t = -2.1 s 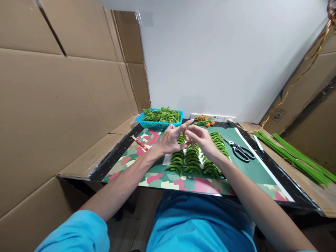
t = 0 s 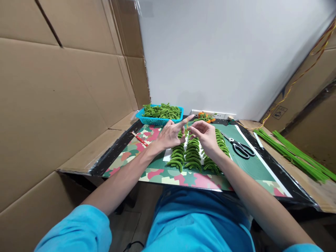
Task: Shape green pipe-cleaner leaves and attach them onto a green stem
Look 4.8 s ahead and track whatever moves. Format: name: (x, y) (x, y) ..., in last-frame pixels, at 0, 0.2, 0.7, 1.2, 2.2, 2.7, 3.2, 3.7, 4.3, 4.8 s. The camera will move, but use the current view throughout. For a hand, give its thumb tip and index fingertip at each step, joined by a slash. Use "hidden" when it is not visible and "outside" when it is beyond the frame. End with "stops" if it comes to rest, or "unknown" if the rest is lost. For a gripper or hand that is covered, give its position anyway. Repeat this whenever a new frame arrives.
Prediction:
left hand: (184, 135)/(192, 115) (183, 134)/(193, 115) (183, 134)/(192, 115) (183, 134)/(191, 116) (177, 131)/(186, 110) (167, 123)/(174, 117) (160, 121)/(161, 124) (159, 119)/(161, 122) (168, 124)/(169, 128) (169, 126)/(170, 130)
right hand: (189, 127)/(192, 128) (189, 128)/(192, 123) (190, 127)/(190, 127) (186, 132)/(188, 128) (199, 123)/(196, 124) (197, 127)/(194, 127) (223, 121)/(221, 119) (225, 131)/(226, 132) (230, 129)/(230, 128) (228, 129)/(227, 130)

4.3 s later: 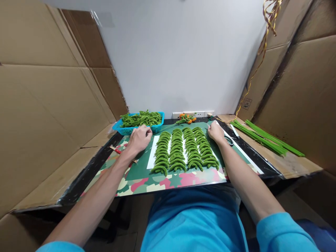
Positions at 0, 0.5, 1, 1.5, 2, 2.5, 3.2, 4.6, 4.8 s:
left hand: (149, 133)/(151, 137) (151, 135)/(153, 138) (151, 136)/(154, 137) (150, 134)/(152, 125) (146, 131)/(149, 126) (151, 134)/(155, 127) (150, 133)/(153, 126) (158, 133)/(161, 135) (157, 133)/(160, 134)
right hand: (210, 127)/(211, 126) (208, 127)/(208, 128) (207, 125)/(208, 128) (206, 128)/(208, 129) (205, 130)/(208, 131) (208, 131)/(207, 130) (208, 130)/(206, 130) (231, 124)/(236, 125) (231, 124)/(235, 124)

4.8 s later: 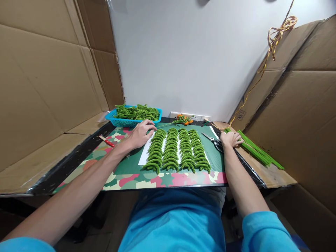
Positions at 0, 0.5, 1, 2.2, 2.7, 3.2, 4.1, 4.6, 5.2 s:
green pipe cleaner: hidden hidden (244, 143) (237, 109) (177, 121) (174, 119) (172, 123) (175, 122) (176, 119)
left hand: (154, 130)/(156, 132) (153, 130)/(156, 132) (153, 131)/(156, 132) (154, 130)/(156, 131) (154, 124)/(156, 111) (159, 127)/(160, 115) (154, 128)/(159, 114) (159, 127)/(161, 129) (158, 126)/(159, 128)
right hand: (225, 132)/(228, 133) (223, 131)/(229, 131) (223, 132)/(229, 132) (221, 122)/(220, 119) (191, 126)/(188, 123) (185, 130)/(178, 121) (186, 129)/(181, 124) (188, 128)/(184, 127) (186, 130)/(180, 122)

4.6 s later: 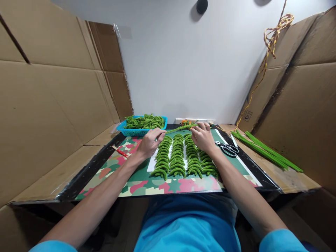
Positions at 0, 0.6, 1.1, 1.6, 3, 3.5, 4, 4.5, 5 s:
green pipe cleaner: (180, 128) (181, 125) (179, 118) (183, 121) (192, 123) stops
left hand: (165, 133)/(167, 135) (164, 132)/(165, 134) (168, 134)/(168, 137) (176, 140)/(176, 145) (183, 145)/(179, 145) (181, 144)/(178, 148) (180, 143)/(177, 146) (178, 141)/(176, 146) (178, 140)/(175, 147)
right hand: (193, 133)/(189, 132) (191, 134)/(185, 127) (187, 138)/(177, 123) (178, 143)/(169, 135) (182, 140)/(181, 118) (179, 141)/(177, 119) stops

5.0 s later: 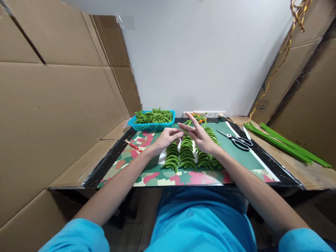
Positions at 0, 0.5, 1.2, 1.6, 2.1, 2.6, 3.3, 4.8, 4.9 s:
green pipe cleaner: (200, 115) (200, 113) (195, 111) (198, 112) (195, 111) (189, 119) (185, 123) (182, 128) (182, 128)
left hand: (187, 133)/(183, 139) (188, 136)/(184, 140) (189, 138)/(185, 141) (188, 135)/(183, 138) (182, 127)/(179, 130) (176, 123)/(173, 128) (173, 123)/(170, 128) (167, 124)/(166, 130) (166, 124)/(165, 129)
right hand: (187, 132)/(186, 111) (187, 133)/(182, 114) (187, 133)/(180, 115) (188, 134)/(178, 118) (196, 122)/(192, 114) (195, 126)/(194, 124) (193, 129)/(196, 132) (189, 134)/(192, 137) (189, 134)/(191, 137)

